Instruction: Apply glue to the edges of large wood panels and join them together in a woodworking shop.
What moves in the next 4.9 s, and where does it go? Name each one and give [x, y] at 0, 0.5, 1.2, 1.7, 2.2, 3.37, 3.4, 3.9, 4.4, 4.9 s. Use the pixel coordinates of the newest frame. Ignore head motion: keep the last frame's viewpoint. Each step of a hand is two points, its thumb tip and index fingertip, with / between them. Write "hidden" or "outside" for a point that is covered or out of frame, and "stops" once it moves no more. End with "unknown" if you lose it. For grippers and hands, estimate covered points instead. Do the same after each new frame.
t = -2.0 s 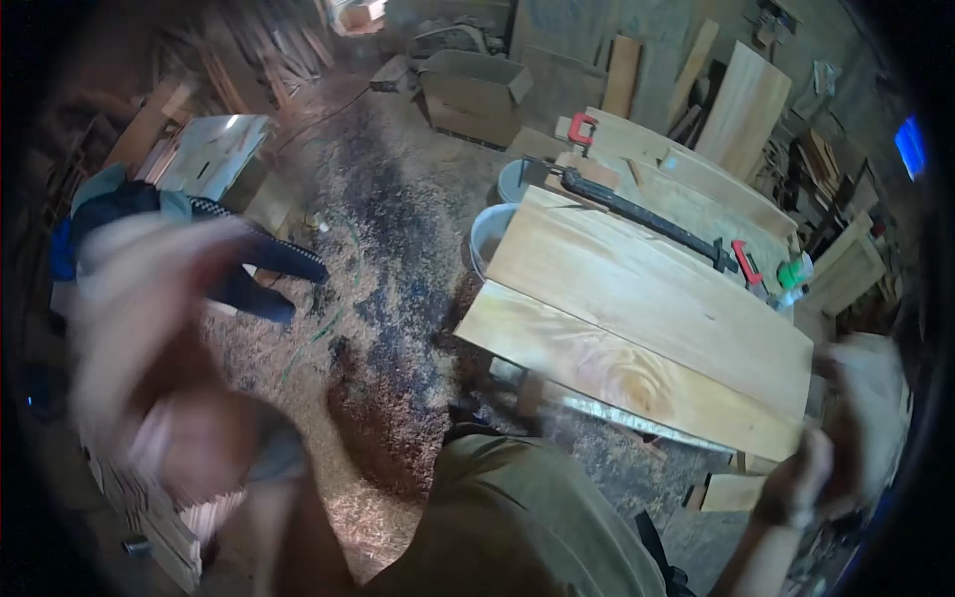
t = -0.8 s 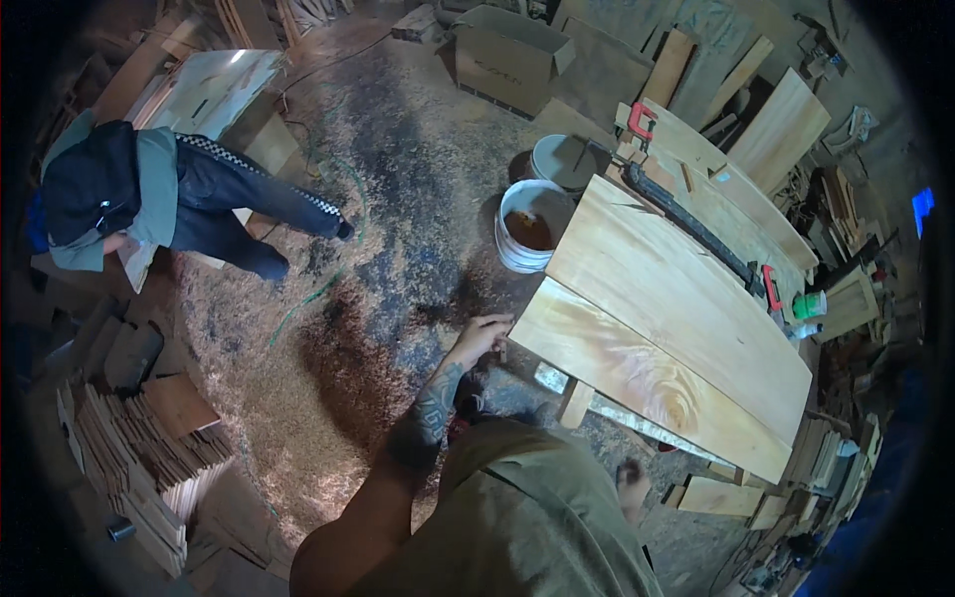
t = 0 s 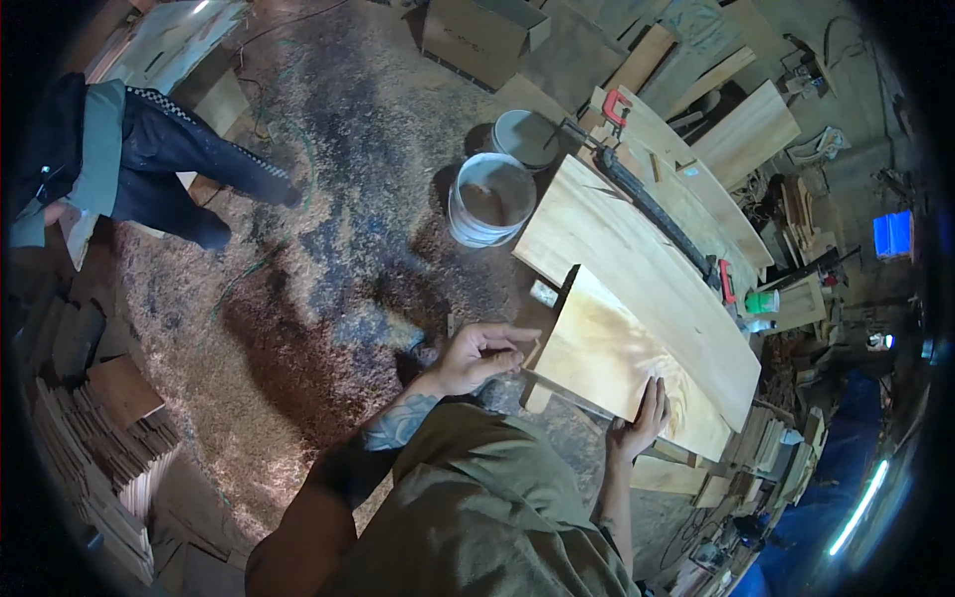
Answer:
narrow wood plank with swirled grain: [642, 363] [638, 364] [611, 368] [607, 368] [604, 366] [610, 391] [606, 387] [599, 373] [596, 364] [605, 368]
left hand: [520, 359]/[535, 337] [506, 351]/[521, 339] [467, 318]/[473, 315] [462, 315]/[468, 312] [458, 311]/[463, 313] [463, 268]/[454, 272] [467, 270]/[457, 274] [476, 258]/[469, 259] [480, 230]/[490, 248] [505, 243]/[500, 251]
right hand: [633, 407]/[655, 380] [629, 407]/[651, 384] [565, 393]/[593, 368] [621, 418]/[631, 416] [616, 417]/[627, 417] [646, 422]/[634, 423] [647, 425]/[635, 425] [649, 417]/[633, 417] [655, 419]/[637, 415] [660, 419]/[640, 412]

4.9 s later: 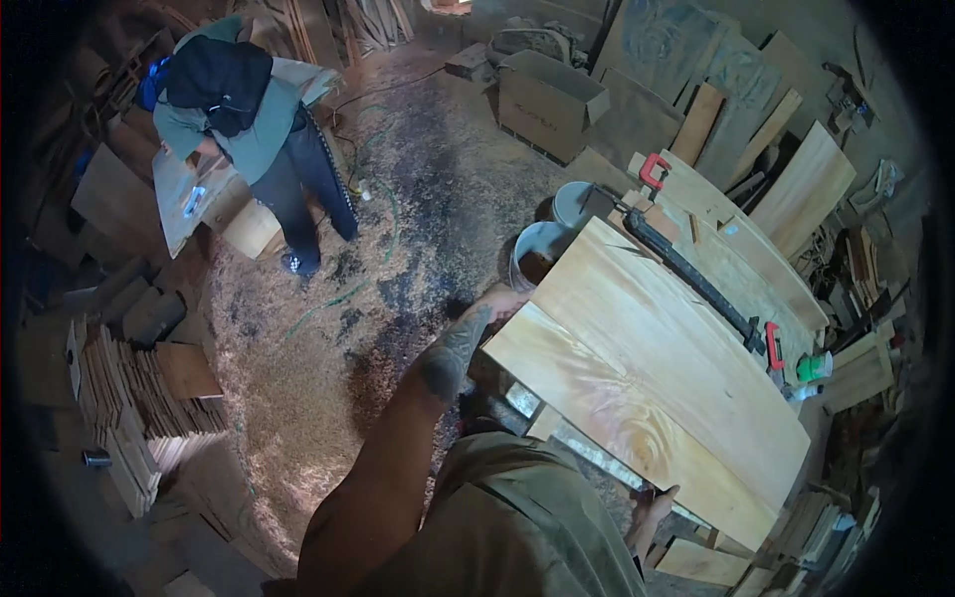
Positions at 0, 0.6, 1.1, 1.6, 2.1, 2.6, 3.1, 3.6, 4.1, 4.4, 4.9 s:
narrow wood plank with swirled grain: [633, 430] [626, 419] [625, 417] [644, 445] [641, 443] [640, 440] [641, 440] [637, 433] [631, 426] stops
left hand: [532, 297]/[529, 305] [527, 292]/[523, 295] [523, 294]/[520, 305] [507, 294]/[500, 300] [496, 274]/[492, 287] [491, 270]/[489, 284] [494, 273]/[493, 286] [505, 292]/[502, 303] [504, 285]/[506, 300] [464, 315]/[475, 326] [486, 306]/[493, 315]
right hand: [681, 485]/[661, 476] [679, 481]/[656, 473] [679, 479]/[658, 471] [663, 487]/[652, 490] [657, 478]/[643, 477] [657, 477]/[646, 477] [655, 477]/[640, 476] [665, 482]/[651, 478] [670, 482]/[652, 478] stops

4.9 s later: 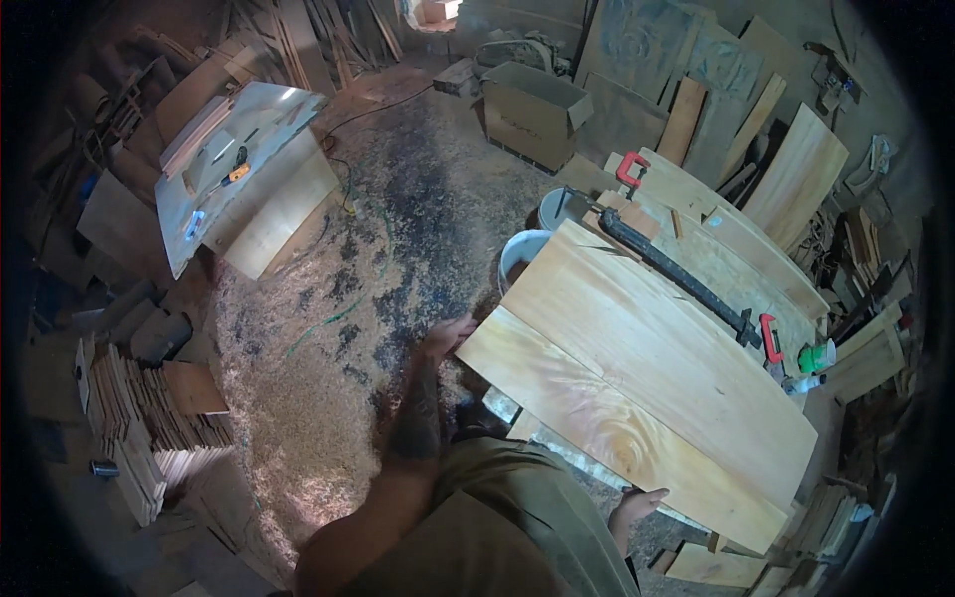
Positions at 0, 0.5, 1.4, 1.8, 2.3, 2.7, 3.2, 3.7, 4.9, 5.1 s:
narrow wood plank with swirled grain: [621, 430] [630, 428] [624, 429] [631, 433] [650, 454] [643, 449] [631, 432] [616, 425] [593, 407] [593, 407]
left hand: [468, 314]/[477, 324] [501, 299]/[497, 315] [500, 301]/[487, 316] [495, 301]/[487, 312] [485, 292]/[483, 302] [478, 293]/[479, 299] [498, 308]/[491, 310] [491, 310]/[497, 326] [471, 372]/[476, 371] [467, 361]/[473, 363]
right hand: [670, 490]/[651, 489] [668, 491]/[647, 487] [666, 490]/[645, 487] [666, 491]/[643, 488] [657, 487]/[636, 486] [653, 486]/[634, 484] [666, 492]/[639, 490] [665, 508]/[651, 495] [496, 507]/[497, 508] [494, 507]/[496, 509]

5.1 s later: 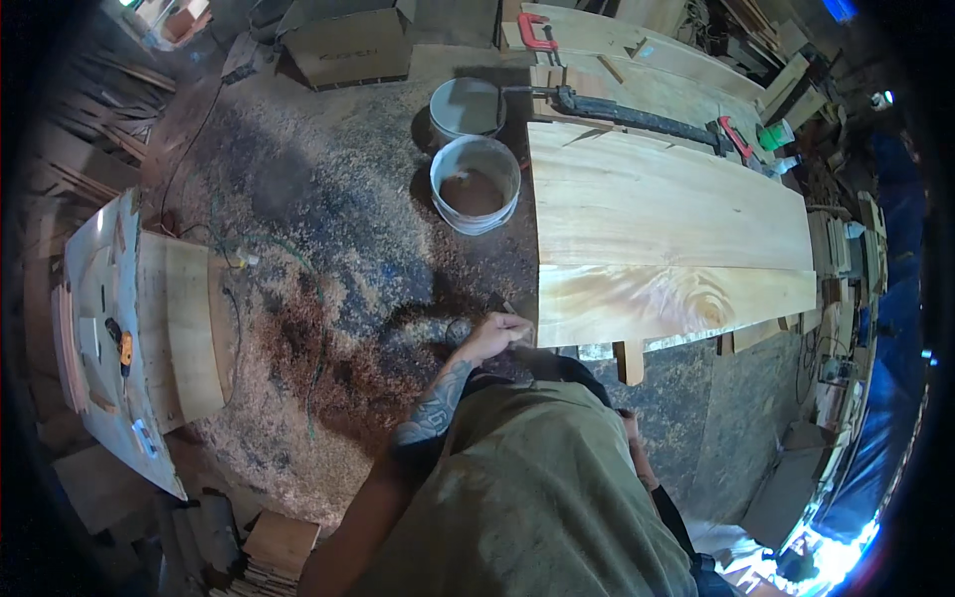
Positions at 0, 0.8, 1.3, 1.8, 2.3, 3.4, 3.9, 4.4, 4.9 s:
narrow wood plank with swirled grain: [683, 301] [697, 306] [729, 312] [759, 321] [772, 328] [780, 323] [781, 325] [784, 328] [773, 326]
left hand: [528, 333]/[530, 328] [534, 337]/[530, 344] [582, 375]/[594, 375] [678, 398]/[668, 376] [687, 406]/[685, 387] [657, 370]/[645, 359] [631, 343]/[632, 344] [614, 339]/[606, 323] [616, 340]/[605, 328]
right hand: [609, 413]/[610, 412] [635, 394]/[645, 387] [654, 367]/[680, 346] [721, 375]/[746, 359] [722, 381]/[748, 360] [712, 374]/[737, 344] [704, 363]/[721, 338] [686, 347]/[706, 324] [679, 349]/[698, 322]

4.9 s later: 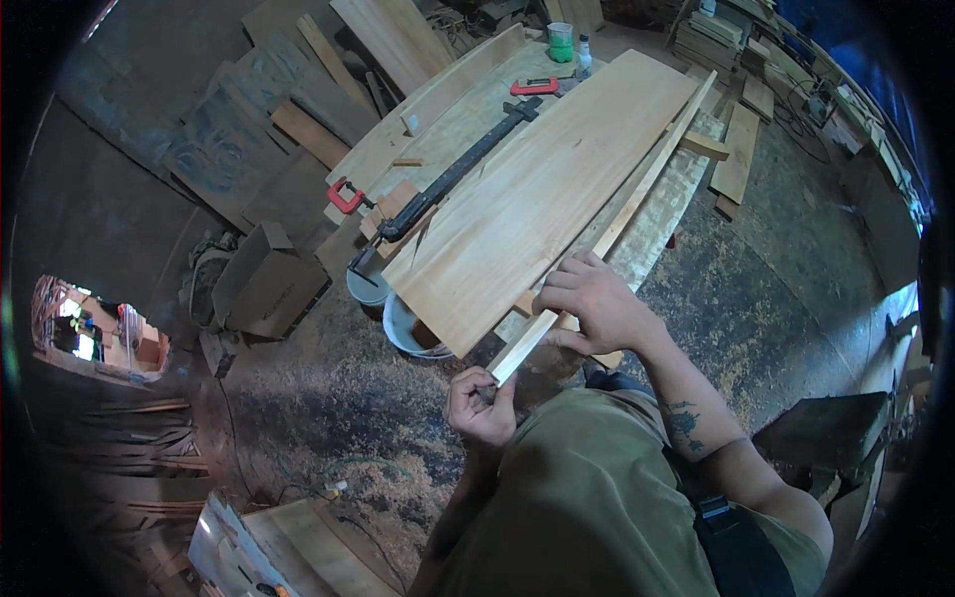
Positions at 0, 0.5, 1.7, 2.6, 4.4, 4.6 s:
narrow wood plank with swirled grain: [609, 236] [630, 232] [613, 245] [615, 233] stops
left hand: [513, 376]/[487, 381] [458, 374]/[469, 362] [485, 363]/[484, 368] [458, 351]/[469, 361] [451, 494]/[446, 495] [446, 483]/[441, 484]
right hand: [552, 342]/[548, 308] [568, 363]/[560, 341] [649, 270]/[646, 278] [632, 253]/[637, 267] [663, 462]/[667, 457] [677, 389]/[677, 381]

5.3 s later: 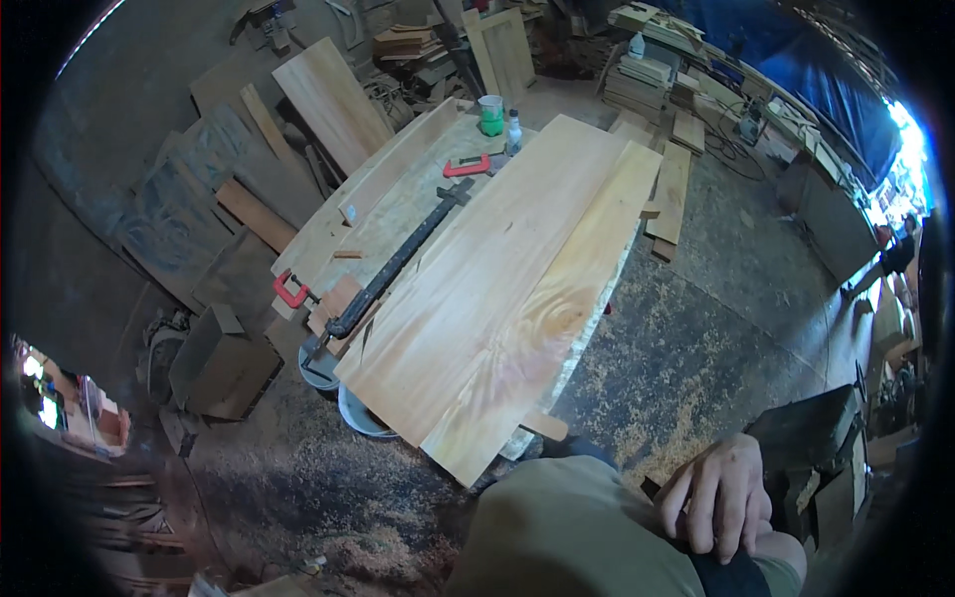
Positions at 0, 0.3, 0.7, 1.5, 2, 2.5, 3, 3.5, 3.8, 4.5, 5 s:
narrow wood plank with swirled grain: [552, 310] [552, 310] [552, 310] [552, 310] [539, 327] [534, 331] [543, 316] [549, 306] [546, 315] [550, 317] [537, 318]
left hand: [425, 545]/[420, 544] [426, 559]/[419, 548] [432, 574]/[427, 552] [414, 429]/[410, 431] [433, 439]/[437, 434] [412, 443]/[423, 441] [412, 443]/[421, 442] [404, 441]/[421, 441] [415, 444]/[428, 433] [407, 447]/[414, 440] [409, 453]/[419, 447]
right hand: [758, 545]/[726, 559] [739, 548]/[723, 558] [737, 549]/[726, 557] [642, 401]/[639, 413] [543, 362]/[542, 373] [535, 372]/[541, 382] [533, 381]/[534, 387] [533, 372]/[531, 377] [543, 366]/[540, 373] [531, 371]/[533, 383] [525, 386]/[528, 385]

